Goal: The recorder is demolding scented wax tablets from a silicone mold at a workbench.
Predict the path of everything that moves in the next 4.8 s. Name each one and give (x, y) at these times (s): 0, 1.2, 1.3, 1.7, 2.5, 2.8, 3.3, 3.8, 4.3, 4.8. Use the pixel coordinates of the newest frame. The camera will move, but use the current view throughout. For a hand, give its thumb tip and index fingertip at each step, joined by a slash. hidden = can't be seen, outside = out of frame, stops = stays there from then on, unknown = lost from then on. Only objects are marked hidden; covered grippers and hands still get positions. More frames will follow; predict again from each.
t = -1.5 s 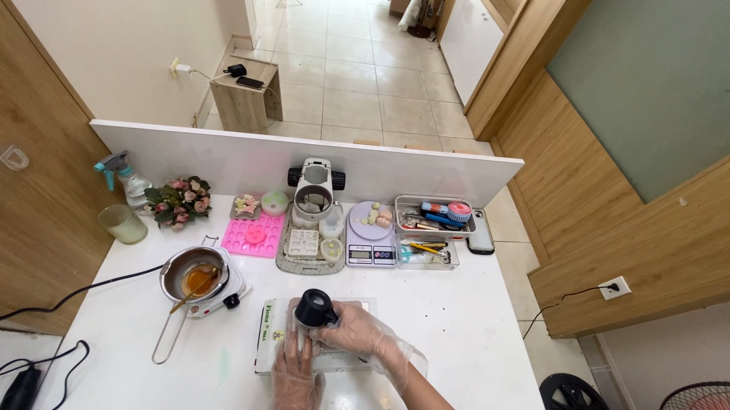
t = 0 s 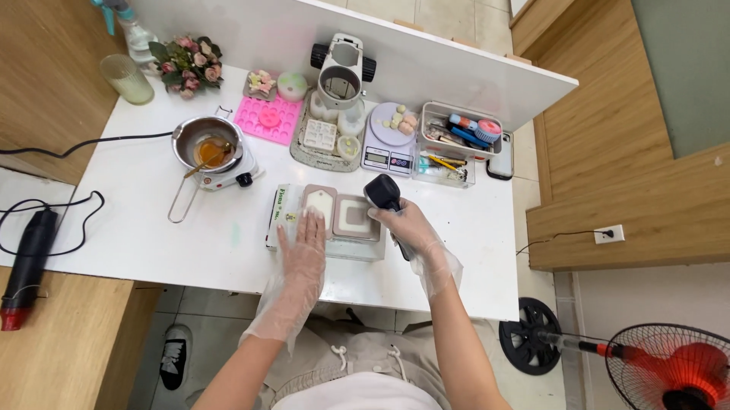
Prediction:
black handheld mini fan: (391, 211) (383, 224) (391, 226) (403, 241) (390, 225) (391, 218) (409, 205) (423, 209) (441, 208) (440, 212)
left hand: (310, 249)/(320, 214) (355, 259)/(369, 221) (360, 253)/(367, 224) (373, 272)/(368, 207) (365, 268)/(360, 215) (363, 264)/(360, 214) stops
right hand: (371, 212)/(383, 215) (368, 219)/(379, 231) (375, 226)/(387, 237) (385, 242)/(395, 250) (368, 230)/(379, 226) (371, 218)/(375, 211) (398, 210)/(391, 200) (409, 214)/(404, 206) (427, 214)/(424, 209) (425, 217)/(427, 216)

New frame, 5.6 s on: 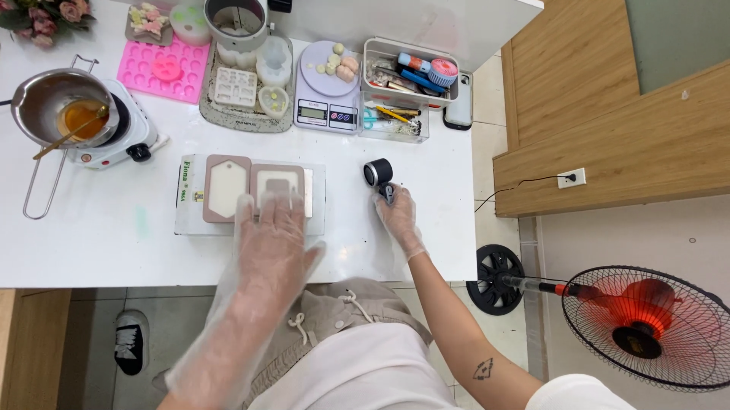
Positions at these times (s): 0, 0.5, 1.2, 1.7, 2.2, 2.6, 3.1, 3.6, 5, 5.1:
black handheld mini fan: (383, 186) (376, 180) (371, 199) stops
mauve tag-shaped silicone mold: (227, 189) (227, 189) (227, 189) (235, 189) (216, 202) (221, 193) (299, 197) (306, 248) (327, 193) (322, 191)
white tag-shaped wax tablet: (227, 189) (227, 189) (227, 189) (235, 189) (216, 202) (220, 191) (297, 198) (305, 244) (327, 193) (322, 191)
right hand: (376, 196)/(387, 186) (369, 193)/(390, 174) (316, 180)/(327, 154) (312, 179)/(315, 161) (317, 179)/(323, 161) (302, 155)/(298, 160) (337, 154)/(332, 167) (331, 188)/(322, 190) (367, 156)/(355, 151) (369, 157)/(359, 151)

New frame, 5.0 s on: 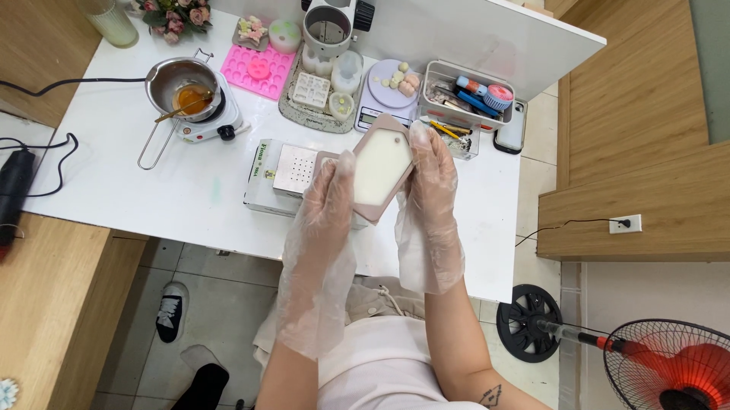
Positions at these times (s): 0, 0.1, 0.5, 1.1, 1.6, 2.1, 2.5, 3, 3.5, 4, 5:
mauve tag-shaped silicone mold: (381, 167) (376, 166) (375, 165) (360, 153) (344, 158) (358, 181) (359, 182) (369, 179) (375, 173) (373, 171) (322, 203)
white tag-shaped wax tablet: (381, 167) (376, 166) (375, 165) (362, 154) (345, 160) (358, 181) (359, 183) (368, 180) (376, 172) (374, 170) (334, 191)
left hand: (349, 181)/(353, 161) (340, 161)/(354, 153) (324, 166)/(338, 149) (326, 170)/(365, 169) (280, 167)/(319, 153) (315, 192)/(312, 155) (306, 157)/(333, 152) (324, 175)/(331, 156) (361, 180)/(350, 146) (328, 152)/(341, 143) (288, 178)/(308, 173)
right hand: (420, 137)/(410, 133) (422, 140)/(414, 135) (427, 141)/(411, 133) (413, 146)/(403, 141) (411, 140)/(379, 133) (392, 145)/(382, 151) (400, 139)/(382, 149) (409, 136)/(388, 148) (418, 130)/(394, 142) (413, 129)/(392, 147) (355, 197)/(343, 174)

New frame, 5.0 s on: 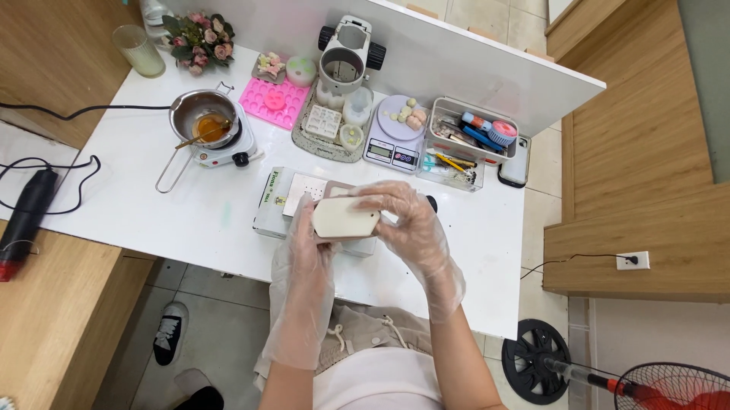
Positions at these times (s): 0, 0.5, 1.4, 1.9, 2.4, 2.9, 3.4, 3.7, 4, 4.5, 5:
mauve tag-shaped silicone mold: (333, 228) (293, 226) (221, 193) (142, 196) (153, 214) (275, 211) (419, 180) (401, 173) (384, 178) (369, 187) (336, 174)
white tag-shaped wax tablet: (346, 218) (372, 179) (247, 193) (150, 232) (167, 233) (220, 264) (225, 241) (243, 208) (264, 188) (280, 189) (252, 198)
left hand: (303, 203)/(322, 199) (258, 219)/(278, 220) (201, 215)/(227, 191) (109, 215)/(162, 200) (111, 218)/(152, 217) (210, 240)/(234, 247) (217, 215)/(236, 232) (232, 183)/(250, 201) (255, 164)/(273, 183) (271, 167)/(290, 187) (244, 175)/(262, 191)
right hand: (366, 225)/(357, 202) (391, 183)/(382, 182) (273, 210)/(261, 192) (178, 239)/(151, 221) (126, 214)/(150, 191) (284, 213)/(288, 219) (427, 191)/(424, 197) (410, 180)/(408, 183) (398, 180)/(396, 186) (386, 187)/(393, 192) (355, 174)/(362, 184)

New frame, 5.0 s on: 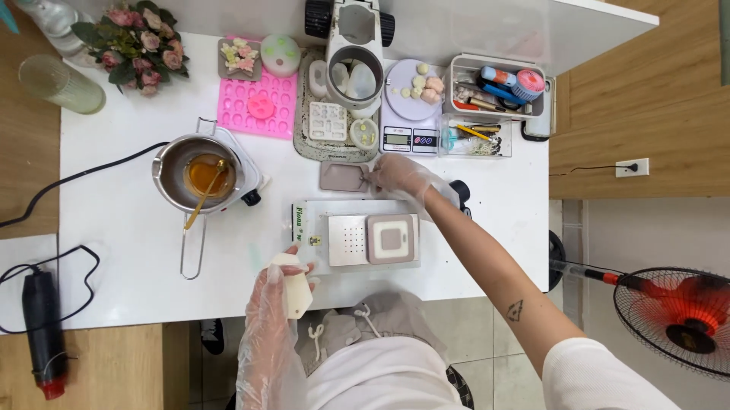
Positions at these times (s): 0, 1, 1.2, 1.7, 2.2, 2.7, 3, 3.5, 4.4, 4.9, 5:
white tag-shaped wax tablet: (293, 287) (220, 318) (221, 313) (247, 289) (247, 298) (235, 316) (223, 328) (236, 303) (248, 289) stops
white multi-cavity silicone mold: (327, 122) (323, 130) (336, 135) (387, 175) (381, 178) stops
translucent cylindrical silicone mold: (362, 85) (362, 85) (362, 85) (362, 85) (362, 85) (362, 85) (365, 92) (423, 118) (422, 177) (415, 181) (414, 180)
left hand: (275, 265)/(297, 268) (198, 307)/(224, 297) (198, 298)/(226, 292) (226, 270)/(254, 272) (222, 281)/(248, 278) (207, 298)/(235, 292) (193, 310)/(221, 305) (205, 283)/(230, 280) (225, 267)/(242, 266) (227, 269)/(235, 270) (226, 270)/(236, 270)
right hand: (367, 173)/(376, 182) (325, 117)/(325, 105) (343, 154)/(352, 115) (389, 198)/(393, 158) (386, 195)/(384, 160) (371, 112)/(391, 85) (351, 100)/(361, 93) (417, 118)/(442, 97) (410, 197)/(435, 156) (402, 190)/(424, 161) (403, 187)/(424, 158)

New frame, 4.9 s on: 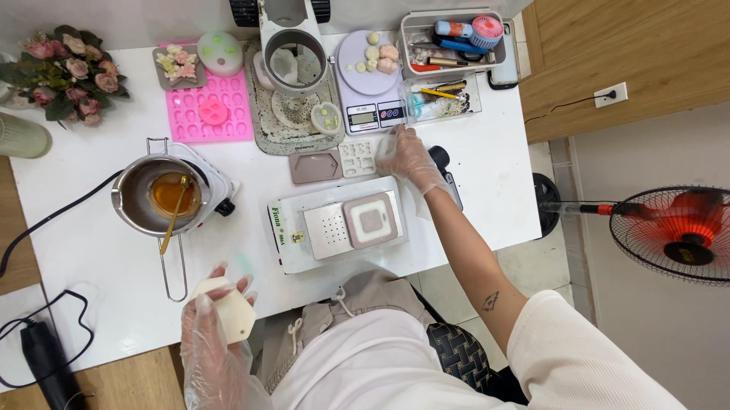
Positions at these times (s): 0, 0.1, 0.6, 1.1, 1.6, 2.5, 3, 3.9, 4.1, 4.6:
white tag-shaped wax tablet: (229, 311) (230, 311) (241, 307) (237, 317) (238, 343) (226, 320) (266, 288) (296, 286) (305, 280) (305, 246)
translucent lobed silicone mold: (275, 67) (275, 67) (275, 67) (275, 67) (275, 67) (388, 104) (412, 187) (410, 157) (413, 155) (419, 154)
left hand: (204, 293)/(217, 289) (204, 293)/(217, 289) (213, 289)/(235, 285) (210, 302)/(229, 294) (202, 327)/(223, 309) (202, 299)/(229, 286) (252, 267)/(267, 265) (271, 267)/(293, 261) (278, 261)/(292, 254) (232, 250)/(258, 204)
right hand: (378, 165)/(394, 131) (377, 162)/(394, 128) (379, 157)/(391, 122) (377, 151)/(391, 116) (293, 109)/(288, 83) (401, 90)/(386, 87) (433, 180)/(423, 177) (432, 150)/(429, 144) (444, 147)/(442, 141) (342, 256)/(344, 197)

